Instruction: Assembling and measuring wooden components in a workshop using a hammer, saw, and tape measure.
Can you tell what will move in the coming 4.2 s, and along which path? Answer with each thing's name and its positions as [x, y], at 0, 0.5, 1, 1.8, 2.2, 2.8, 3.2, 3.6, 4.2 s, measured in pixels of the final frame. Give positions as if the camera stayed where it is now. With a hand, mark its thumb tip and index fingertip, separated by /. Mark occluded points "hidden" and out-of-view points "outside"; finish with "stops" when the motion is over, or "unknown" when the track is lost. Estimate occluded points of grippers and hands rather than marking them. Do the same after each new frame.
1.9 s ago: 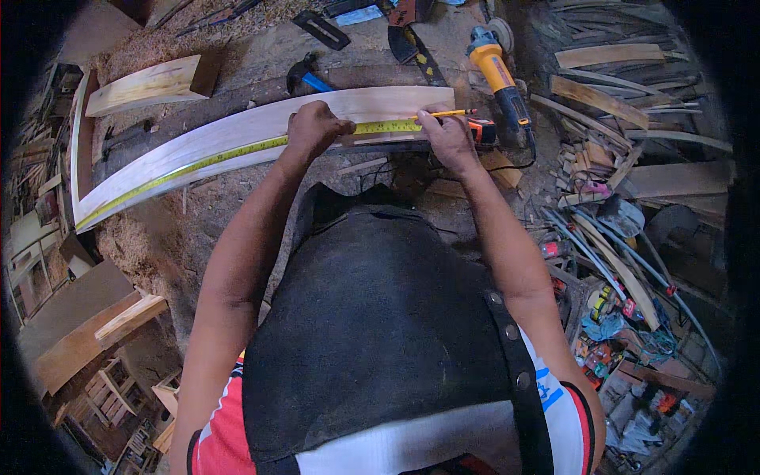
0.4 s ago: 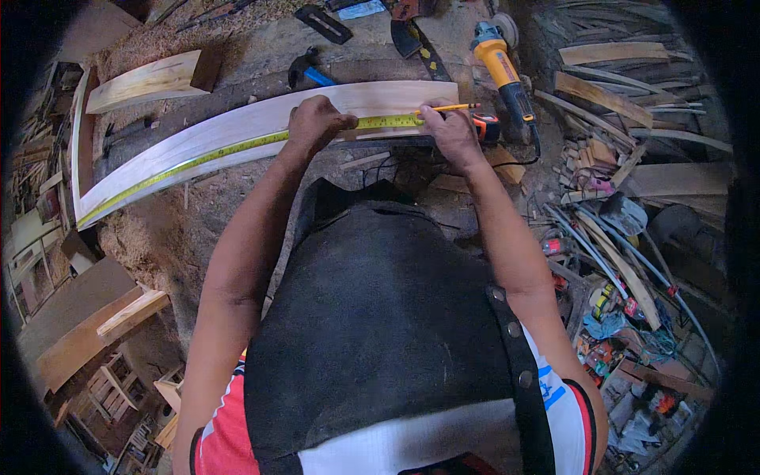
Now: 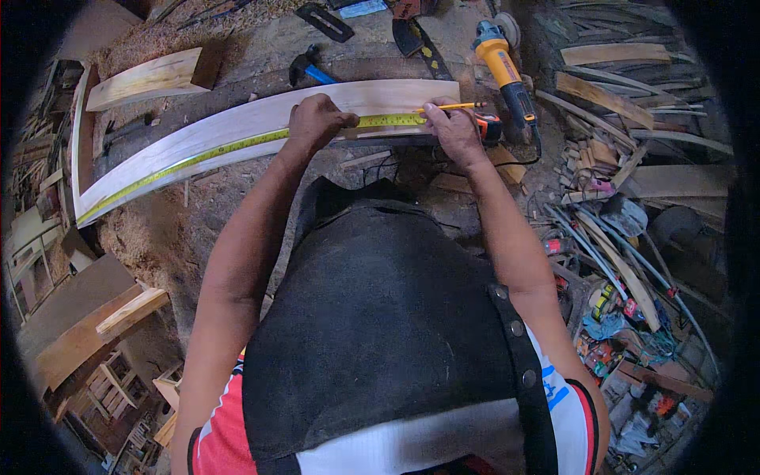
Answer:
yellow pencil: [454, 107] [454, 107] [454, 107] [427, 103] [426, 103] [422, 105] [421, 104] [420, 104] [417, 111]
right hand: [426, 106]/[424, 110] [427, 106]/[424, 109] [427, 106]/[425, 109] [397, 109]/[399, 108] stops

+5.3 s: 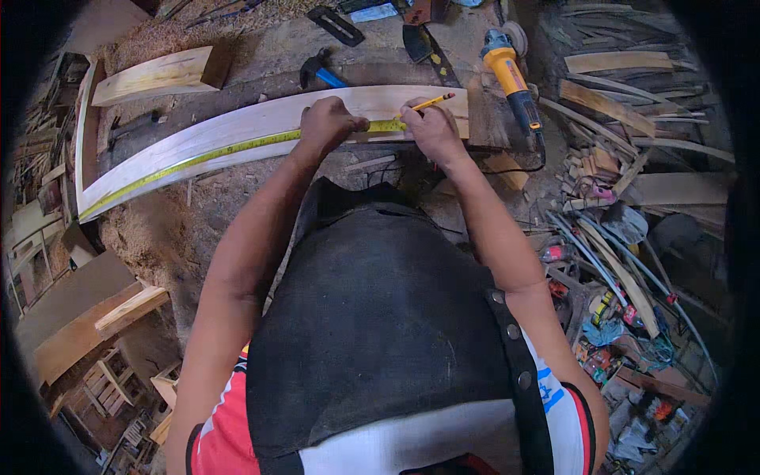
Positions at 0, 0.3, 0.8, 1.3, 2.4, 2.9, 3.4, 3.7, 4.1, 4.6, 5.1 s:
tape measure with yellow blade and orange-black case: [278, 138] [278, 138] [277, 138] [277, 138] [232, 148] [243, 146] [238, 148] [255, 144] [263, 144] [283, 142] [300, 140]
yellow pencil: [430, 103] [429, 103] [428, 106] [438, 132] hidden hidden hidden [427, 143] [406, 129] [487, 133] [504, 139]
left hand: [367, 126]/[342, 125] [366, 126]/[342, 125] [367, 125]/[343, 126] [364, 126]/[342, 125] [373, 125]/[356, 117] [372, 128]/[360, 121] [372, 125]/[356, 115] [370, 124]/[347, 122] [371, 127]/[344, 125] [366, 139]/[356, 133] [360, 163]/[359, 144]
right hand: [404, 111]/[403, 115] [403, 111]/[403, 112] [403, 112]/[403, 113] [413, 117]/[402, 112] [402, 161]/[397, 159] [465, 107]/[444, 121] [449, 121]/[428, 139] [401, 125]/[421, 109] [404, 129]/[409, 110] [473, 131]/[484, 118] [500, 136]/[505, 122]

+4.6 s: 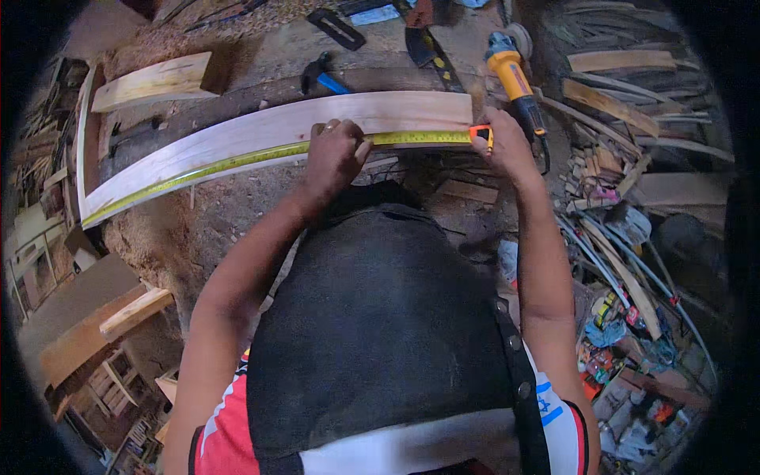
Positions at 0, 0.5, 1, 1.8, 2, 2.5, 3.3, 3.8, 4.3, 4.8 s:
tape measure with yellow blade and orange-black case: [285, 150] [301, 147] [376, 138] [295, 148] stops
yellow pencil: [490, 139] [508, 145] [585, 155] [481, 148] [486, 145] [490, 142] [475, 148] stops
left hand: [369, 146]/[359, 140] [362, 170]/[361, 151] [360, 173]/[361, 149] [363, 175]/[360, 157] [363, 176]/[364, 151] [383, 181]/[383, 158] [367, 177]/[363, 158] [372, 179]/[367, 162] [394, 181]/[398, 158] [403, 178]/[414, 140]
right hand: [476, 137]/[488, 124] [504, 141]/[509, 127] [577, 151]/[584, 140] [478, 144]/[485, 129] [482, 143]/[488, 126] [482, 141]/[483, 125] [466, 140]/[471, 120] [471, 139]/[467, 129] stops

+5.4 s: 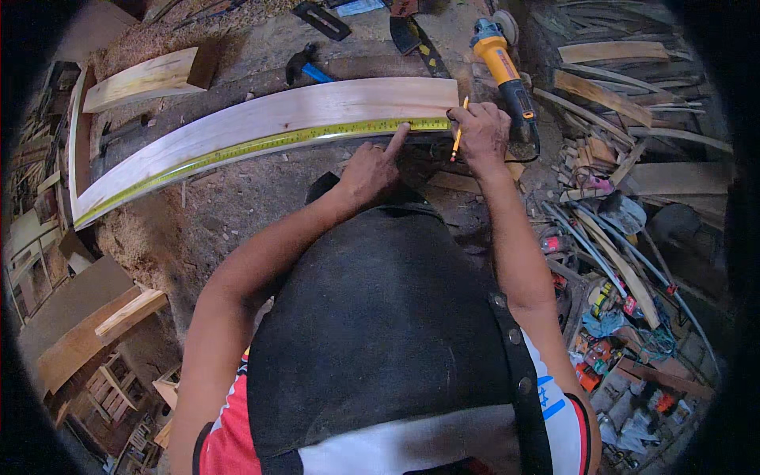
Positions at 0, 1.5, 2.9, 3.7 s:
tape measure with yellow blade and orange-black case: [279, 140] [266, 141] [256, 171] [269, 60]
yellow pencil: [458, 133] [476, 116] [461, 157] [420, 146]
left hand: [390, 170]/[402, 122] [302, 157]/[294, 142] [153, 189]/[160, 174] [303, 156]/[315, 161]
right hand: [457, 121]/[452, 116] [461, 122]/[471, 111] [447, 160]/[440, 141] [396, 143]/[402, 123]

